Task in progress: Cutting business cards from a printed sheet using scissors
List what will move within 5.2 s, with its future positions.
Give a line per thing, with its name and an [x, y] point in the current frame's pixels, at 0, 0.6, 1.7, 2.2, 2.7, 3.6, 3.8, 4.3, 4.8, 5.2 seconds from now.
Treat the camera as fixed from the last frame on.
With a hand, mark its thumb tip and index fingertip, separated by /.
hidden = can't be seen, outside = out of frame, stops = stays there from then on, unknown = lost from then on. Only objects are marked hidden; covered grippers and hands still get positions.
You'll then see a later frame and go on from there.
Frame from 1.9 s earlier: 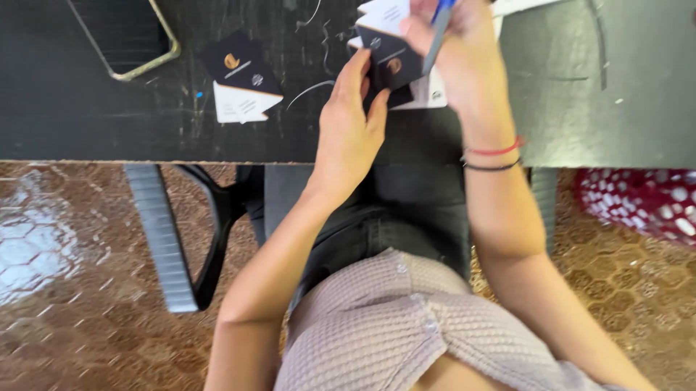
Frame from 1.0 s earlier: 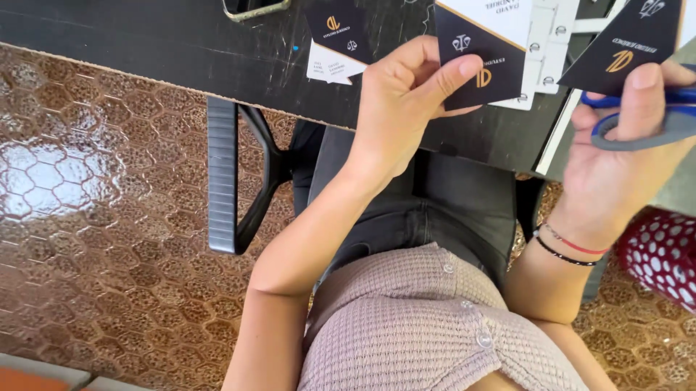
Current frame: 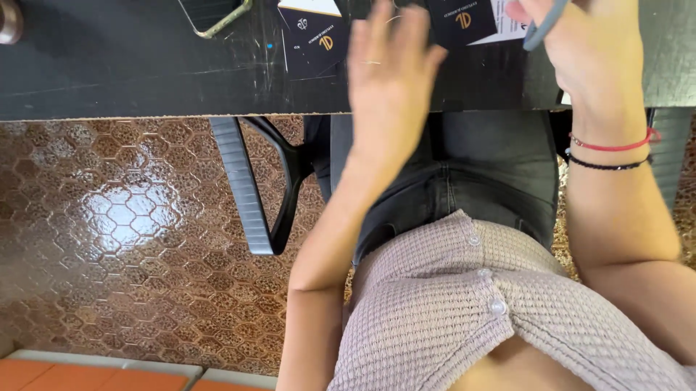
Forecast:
blue and grey scissors: [546, 20] [548, 9] [496, 152] [502, 176] [497, 167] [511, 159] [513, 159] [514, 158] [520, 156] [566, 134]
black and white business card: [459, 15] [464, 4] hidden hidden hidden [456, 94] [461, 98] [469, 102] [485, 123] [439, 88]
left hand: [440, 52]/[420, 17] [463, 52]/outside unknown
right hand: outside outside [445, 180]/[462, 202] [451, 175]/[490, 183] [446, 207]/[463, 217] [452, 202]/[481, 218] [456, 196]/[484, 213] [458, 192]/[481, 211] [458, 187]/[493, 225] [484, 152]/[507, 181]

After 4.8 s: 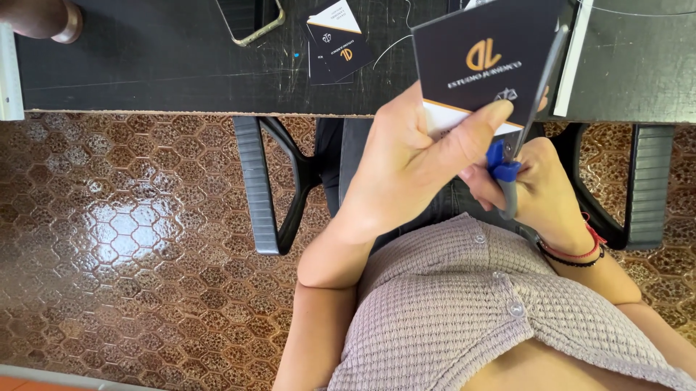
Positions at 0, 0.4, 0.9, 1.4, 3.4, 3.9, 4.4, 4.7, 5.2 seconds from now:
blue and grey scissors: [515, 141] [556, 122] [589, 98] [601, 20] [537, 91] [538, 94] [543, 97] [541, 95] [534, 93]
black and white business card: [484, 71] [445, 56] [305, 25] [332, 27] stops
printed strip of business cards: [518, 29] [518, 29] [518, 29] [518, 29] hidden hidden outside outside outside
left hand: [500, 114]/[492, 155] [474, 92]/[501, 68] [317, 28]/[277, 11] [488, 80]/[463, 33] unknown
right hand: [459, 170]/[492, 208] [484, 139]/[504, 166] [518, 106]/[522, 156] outside [479, 139]/[498, 176] [478, 143]/[501, 179] [483, 145]/[504, 175] [479, 137]/[506, 176] [472, 128]/[510, 181]

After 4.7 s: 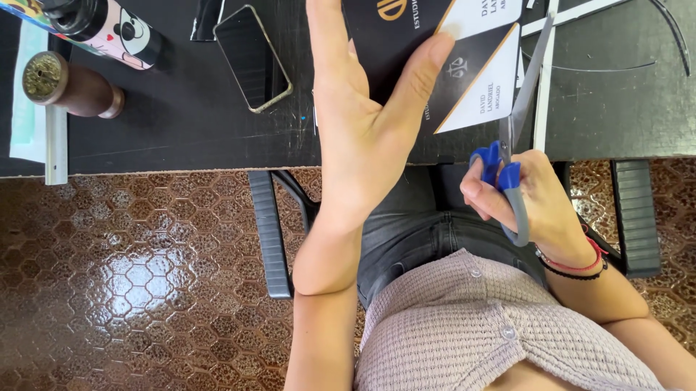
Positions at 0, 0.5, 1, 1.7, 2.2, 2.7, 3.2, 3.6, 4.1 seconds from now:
blue and grey scissors: [507, 141] [502, 140] [501, 140] [501, 145] [515, 149] [501, 164] [530, 132] [543, 105] [550, 116]
printed strip of business cards: [435, 38] [431, 42] [432, 47] [437, 48] [455, 52] [448, 34] [476, 41] [475, 46] [495, 58]
left hand: [447, 38]/outside [440, 41]/outside [440, 45]/outside [441, 61]/outside [454, 99]/[382, 17] [447, 102]/[373, 25] [464, 129]/[414, 60] [465, 139]/[412, 69] [474, 159]/[434, 91]
right hand: [459, 178]/[488, 211] [454, 171]/[493, 214] [451, 169]/[492, 216] [451, 171]/[489, 214] [461, 171]/[485, 210] [461, 175]/[489, 207] [481, 182]/[497, 203] [495, 188]/[492, 209] [478, 177]/[483, 189]

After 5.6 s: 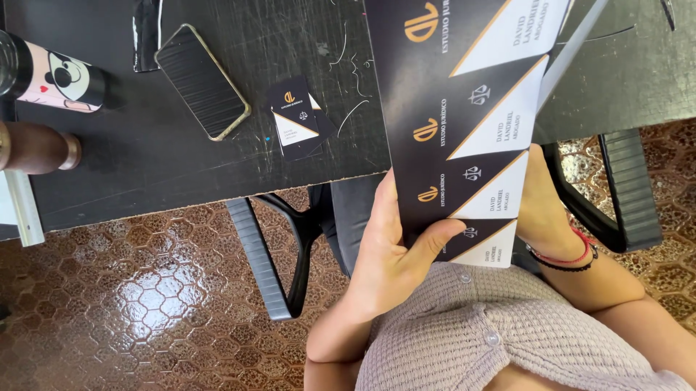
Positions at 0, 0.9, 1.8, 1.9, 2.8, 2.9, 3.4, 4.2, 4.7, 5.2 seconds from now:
blue and grey scissors: [552, 78] [552, 63] [520, 69] [517, 70] [538, 74] [540, 73] [565, 78] [573, 62] [613, 49] [542, 13]
printed strip of business cards: [468, 114] [458, 123] [426, 127] [437, 138] [448, 168] [449, 169] [465, 170] [470, 177] [482, 182] [472, 144]
left hand: [455, 223]/[413, 154] [447, 234]/[404, 166] [390, 158]/[319, 93] [397, 164]/[339, 97] [406, 197]/[354, 135] [406, 197]/[354, 135] [421, 207]/[379, 146] [423, 214]/[379, 152] [435, 220]/[399, 161] [428, 172]/[387, 94]
right hand: [468, 170]/[472, 179] [470, 177]/[469, 184] [447, 195]/[441, 199] [452, 189]/[447, 192] [471, 186]/[475, 198] [473, 188]/[479, 201] [477, 183]/[472, 187] [490, 163]/[484, 174] [517, 132]/[511, 154] [526, 70]/[520, 102]

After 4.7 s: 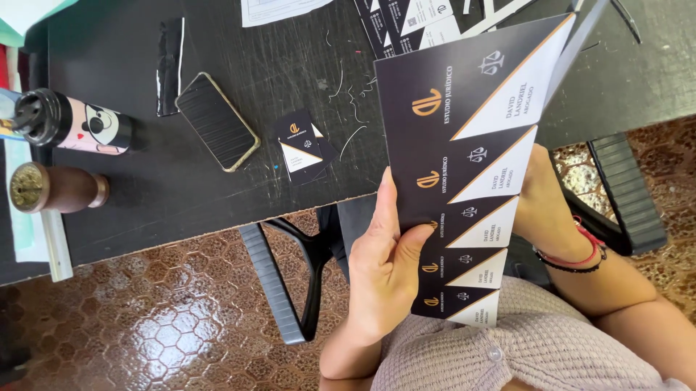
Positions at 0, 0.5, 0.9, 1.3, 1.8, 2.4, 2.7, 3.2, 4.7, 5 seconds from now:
blue and grey scissors: [565, 65] [499, 40] [454, 24] [511, 93] [555, 108] [504, 122] [528, 128] [456, 187] [450, 175] [450, 176]
printed strip of business cards: [462, 190] [448, 156] [354, 68] [279, 125] [313, 143] [311, 136] [300, 139] [294, 148] [309, 155] [310, 159]
left hand: [423, 229]/[384, 177] [412, 185]/[368, 119] [313, 68]/[239, 43] [290, 158]/[261, 155] [358, 157]/[331, 133] [364, 138]/[358, 119] [354, 132]/[344, 120] [359, 133]/[348, 117] [387, 152]/[387, 133] [391, 154]/[389, 136]
right hand: [493, 144]/[490, 164] [494, 89]/[491, 117] outside/[431, 31] [435, 115]/[457, 108] [463, 122]/[480, 128] [471, 158]/[446, 174] [474, 175]/[461, 191] [425, 228]/[454, 252] [413, 213]/[450, 241] [413, 213]/[450, 242]

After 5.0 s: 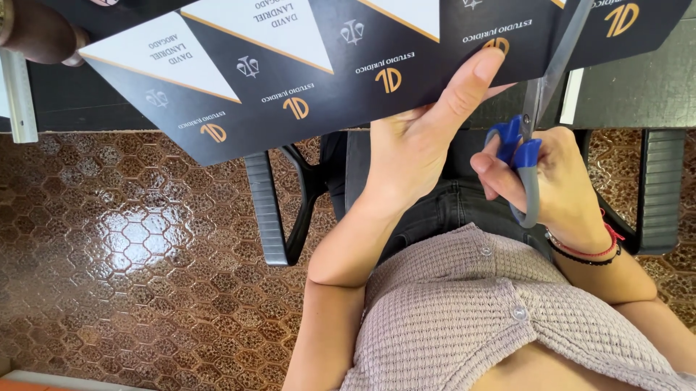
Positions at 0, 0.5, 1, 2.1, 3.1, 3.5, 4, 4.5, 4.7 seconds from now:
blue and grey scissors: [529, 122] [530, 125] [532, 127] [538, 125] [543, 122] [546, 120] [496, 108] [594, 72] [659, 58]
printed strip of business cards: [381, 52] [383, 57] [382, 63] [396, 66] [402, 74] [407, 77] [361, 69] [368, 73] [406, 56]
left hand: [488, 70]/[492, 46] [494, 78]/[497, 55] [498, 82]/[500, 61] [507, 92]/[509, 75] [513, 102]/[511, 119] [517, 107]/[523, 141] [467, 75]/[467, 61] [471, 82]/[468, 63] [453, 79]/[438, 48]
right hand: [469, 155]/[497, 197] [471, 151]/[502, 198] [474, 150]/[506, 200] [476, 143]/[508, 195] [488, 148]/[496, 172] [496, 149]/[510, 189] [452, 128]/[475, 177] [500, 90]/[495, 106] [561, 60]/[567, 82]

